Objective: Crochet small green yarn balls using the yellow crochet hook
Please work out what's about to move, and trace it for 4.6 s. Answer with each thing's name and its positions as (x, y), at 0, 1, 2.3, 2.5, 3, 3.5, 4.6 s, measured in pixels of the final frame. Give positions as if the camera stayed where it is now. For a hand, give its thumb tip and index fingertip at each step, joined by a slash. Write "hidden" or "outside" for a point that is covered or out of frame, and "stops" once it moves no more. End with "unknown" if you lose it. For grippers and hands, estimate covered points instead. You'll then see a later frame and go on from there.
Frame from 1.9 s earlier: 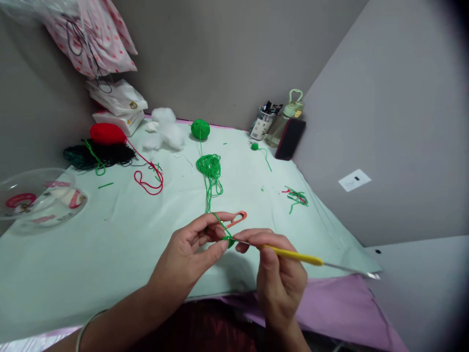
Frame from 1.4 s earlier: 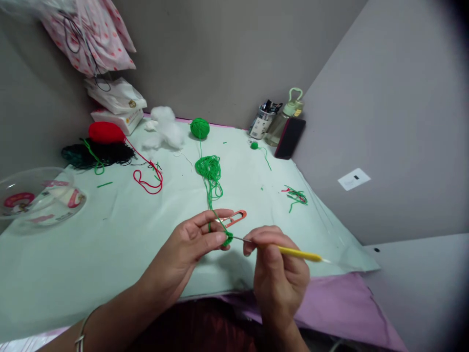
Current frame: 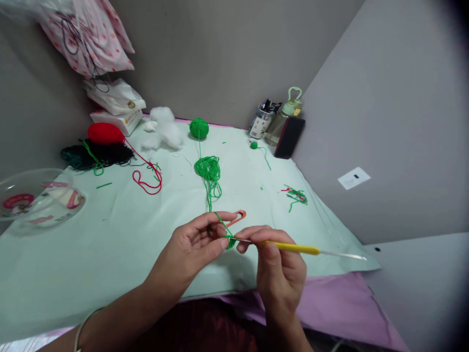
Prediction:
yellow crochet hook: (295, 248) (285, 258) (297, 260) (293, 292) (292, 273) (249, 291) (298, 257)
small green crochet piece: (230, 242) (228, 235) (228, 240) (228, 240) (225, 233) (220, 233) (230, 242)
loose green yarn pile: (207, 167) (208, 175) (207, 175) (207, 175) (207, 181) stops
right hand: (266, 242)/(251, 241) (245, 242)/(233, 236) (260, 248)/(246, 242) (252, 262)/(240, 250) (252, 250)/(240, 241) (235, 249)/(228, 236) (265, 246)/(249, 243)

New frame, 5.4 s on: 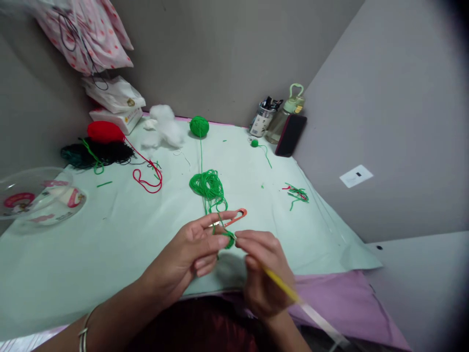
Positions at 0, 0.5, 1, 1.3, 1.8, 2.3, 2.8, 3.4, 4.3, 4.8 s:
yellow crochet hook: (283, 286) (275, 274) (260, 291) (312, 237) (279, 178) (237, 151) (225, 162) (224, 163) (224, 163) (223, 168)
small green crochet piece: (229, 240) (230, 236) (229, 231) (229, 228) (223, 191) (202, 171) (192, 177) (191, 180) (191, 179) (197, 182)
left hand: (235, 235)/(239, 214) (238, 234)/(238, 213) (245, 233)/(244, 212) (239, 224)/(243, 212) (229, 182)/(228, 169) (201, 165)/(203, 165) (195, 171)/(196, 176) (194, 174)/(197, 180) stops
right hand: (248, 253)/(234, 243) (239, 244)/(230, 234) (240, 245)/(232, 231) (282, 228)/(267, 227) (252, 177)/(238, 176) (217, 150)/(208, 155) (212, 167)/(203, 166) (210, 168)/(202, 167) (212, 168)/(202, 166) (207, 173)/(197, 168)

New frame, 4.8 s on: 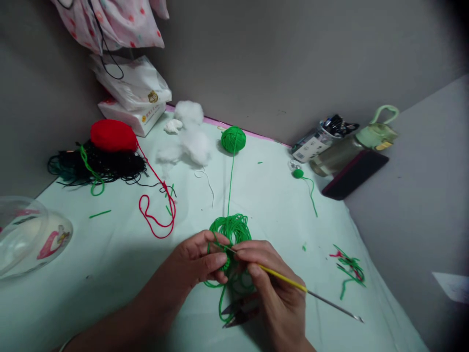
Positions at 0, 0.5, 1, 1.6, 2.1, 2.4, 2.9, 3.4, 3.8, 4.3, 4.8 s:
yellow crochet hook: (287, 280) (318, 301) (447, 332) (405, 289) (411, 294) (420, 291) (464, 338) (395, 266) (449, 304) (410, 276) (446, 316)
small green crochet piece: (226, 260) (250, 278) (323, 287) (313, 269) (316, 267) (304, 265) (303, 265) (307, 268) (311, 266) (305, 267) (299, 266)
left hand: (231, 252)/(229, 244) (256, 280)/(232, 217) (323, 283)/(279, 203) (313, 250)/(287, 206) (317, 259)/(286, 206) (310, 249)/(285, 209) (323, 269)/(289, 210) (318, 263)/(292, 217) (322, 262)/(298, 218) (314, 254)/(293, 221) (309, 245)/(286, 212)
right hand: (249, 261)/(236, 258) (272, 281)/(257, 280) (371, 296)/(354, 285) (353, 268)/(335, 260) (349, 267)/(339, 261) (364, 269)/(350, 267) (369, 295)/(362, 292) (368, 257)/(351, 266) (383, 282)/(370, 282) (366, 260)/(355, 262) (364, 284)/(355, 282)

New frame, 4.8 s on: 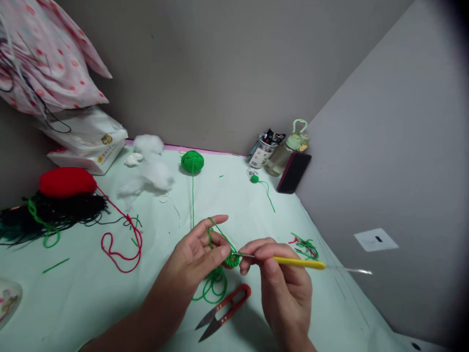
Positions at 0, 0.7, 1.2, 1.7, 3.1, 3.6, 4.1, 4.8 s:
yellow crochet hook: (300, 263) (304, 298) (288, 325) (268, 335) (287, 269) (280, 243) (285, 273) (277, 308)
left hand: (232, 240)/(227, 219) (235, 250)/(228, 224) (231, 251)/(227, 230) (239, 252)/(236, 227) (241, 253)/(228, 217) (241, 257)/(240, 229) (239, 249)/(229, 221) (241, 249)/(240, 231)
right hand: (268, 258)/(256, 258) (258, 273)/(247, 268) (242, 279)/(230, 269) (240, 282)/(236, 273) (252, 258)/(244, 256) (268, 240)/(258, 247) (248, 260)/(237, 254) (248, 263)/(238, 254)

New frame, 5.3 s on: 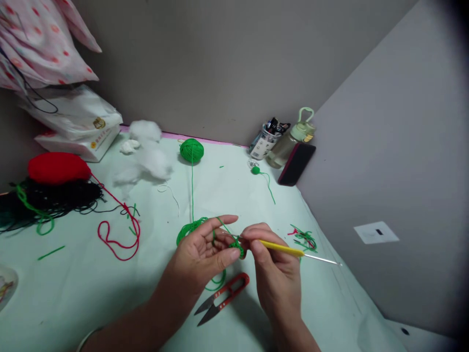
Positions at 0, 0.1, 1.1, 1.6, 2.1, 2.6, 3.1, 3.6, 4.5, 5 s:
yellow crochet hook: (284, 249) (284, 248) (312, 283) (268, 327) (301, 254) (307, 257) (305, 299) (295, 303) (287, 282) (286, 252)
left hand: (243, 248)/(237, 219) (243, 248)/(237, 219) (238, 247)/(236, 222) (248, 260)/(237, 219) (236, 240)/(229, 213) (236, 242)/(232, 214) (233, 241)/(230, 216) (234, 240)/(229, 215) (242, 241)/(236, 218) (243, 251)/(237, 216)
right hand: (251, 241)/(244, 238) (252, 240)/(244, 237) (264, 263)/(250, 260) (236, 261)/(234, 252) (267, 244)/(256, 240) (273, 248)/(259, 250) (256, 266)/(242, 263) (250, 263)/(236, 255) (244, 253)/(235, 246) (252, 242)/(244, 240)

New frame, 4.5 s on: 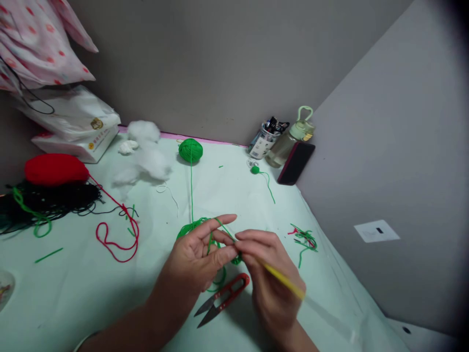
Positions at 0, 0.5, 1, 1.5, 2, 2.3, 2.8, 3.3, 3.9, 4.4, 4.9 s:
yellow crochet hook: (287, 283) (286, 252) (293, 263) (295, 265) (297, 269) (300, 270) (300, 272) (291, 243) (302, 252) (310, 269) (297, 313)
small green crochet piece: (237, 257) (236, 249) (235, 246) (231, 243) (233, 244) (231, 243) (233, 246) (235, 247) (232, 247) (231, 247) (229, 243)
left hand: (241, 241)/(235, 218) (242, 251)/(236, 216) (238, 238)/(234, 221) (235, 233)/(227, 213) (234, 239)/(230, 221) (233, 234)/(228, 220) (235, 238)/(231, 227) (237, 240)/(229, 214) (231, 244)/(227, 215) (230, 244)/(228, 220) (231, 239)/(226, 219)
right hand: (243, 253)/(234, 246) (251, 242)/(243, 240) (254, 247)/(243, 242) (257, 249)/(246, 243) (257, 250)/(243, 246) (261, 252)/(246, 248) (259, 250)/(244, 248) (269, 240)/(257, 242) (272, 246)/(257, 249) (270, 256)/(255, 256) (249, 268)/(235, 261)

